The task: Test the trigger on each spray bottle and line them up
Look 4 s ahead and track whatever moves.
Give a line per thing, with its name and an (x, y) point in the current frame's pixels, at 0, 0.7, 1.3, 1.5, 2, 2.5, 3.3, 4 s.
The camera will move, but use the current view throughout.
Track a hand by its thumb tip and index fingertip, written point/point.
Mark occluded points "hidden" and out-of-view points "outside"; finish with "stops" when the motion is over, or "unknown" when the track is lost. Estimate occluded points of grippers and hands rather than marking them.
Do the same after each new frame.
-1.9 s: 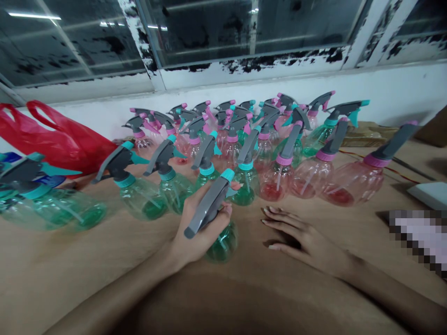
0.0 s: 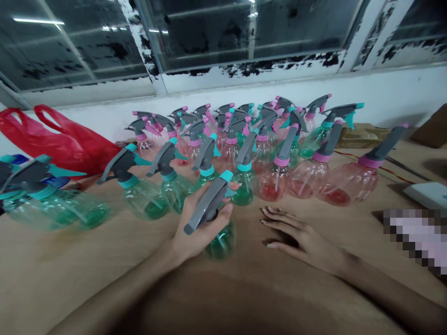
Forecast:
green spray bottle with grey and teal trigger: (217, 225) (219, 224) (216, 229) (210, 228) (119, 250) (92, 219) (94, 208) (95, 198)
green spray bottle with grey and teal trigger: (138, 190) (138, 190) (138, 190) (138, 190) (138, 190) (138, 190) (138, 196) (127, 236)
left hand: (231, 205)/(234, 189) (236, 209)/(230, 182) (230, 226)/(212, 195) (221, 229)/(209, 220) (128, 252)/(122, 240) (95, 216)/(89, 211) unknown
right hand: (273, 246)/(261, 224) (273, 246)/(262, 224) (273, 245)/(263, 223) (270, 245)/(261, 221) (212, 241)/(213, 221) (127, 217)/(140, 191) (125, 210)/(145, 179) (110, 261)/(136, 219)

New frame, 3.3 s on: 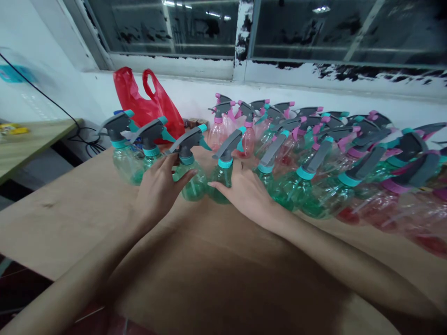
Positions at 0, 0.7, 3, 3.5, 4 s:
green spray bottle with grey and teal trigger: (224, 171) (224, 208) (352, 239) (340, 233) hidden
right hand: (214, 182)/(231, 157) (214, 226)/(228, 194) (344, 263)/(330, 235) stops

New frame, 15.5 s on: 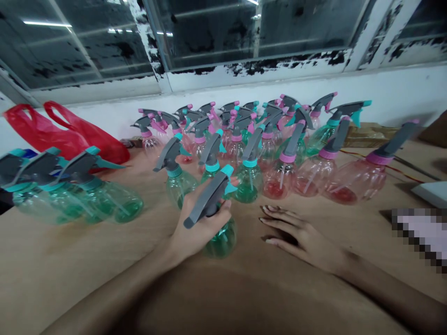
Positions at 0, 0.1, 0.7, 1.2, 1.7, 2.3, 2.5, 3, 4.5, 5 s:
green spray bottle with grey and teal trigger: hidden (216, 220) (214, 219) (216, 217) (219, 221) (138, 222) (140, 209) (143, 193) (143, 184) (143, 184)
green spray bottle with grey and teal trigger: (179, 180) (179, 180) (179, 180) (179, 180) (179, 180) (179, 180) (179, 180) (179, 184) (212, 257) (240, 237)

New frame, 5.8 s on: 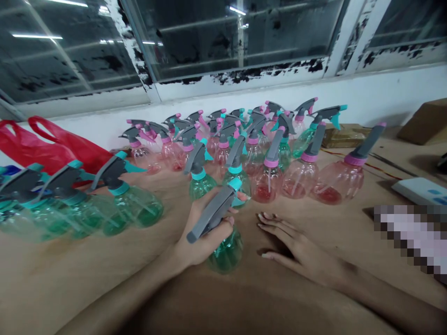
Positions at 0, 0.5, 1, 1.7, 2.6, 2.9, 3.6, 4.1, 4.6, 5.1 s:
left hand: (232, 222)/(247, 196) (227, 219)/(238, 212) (230, 219)/(242, 201) (231, 218)/(242, 201) (230, 221)/(241, 201) (230, 222)/(241, 200) (226, 219)/(232, 214) (228, 214)/(234, 198) stops

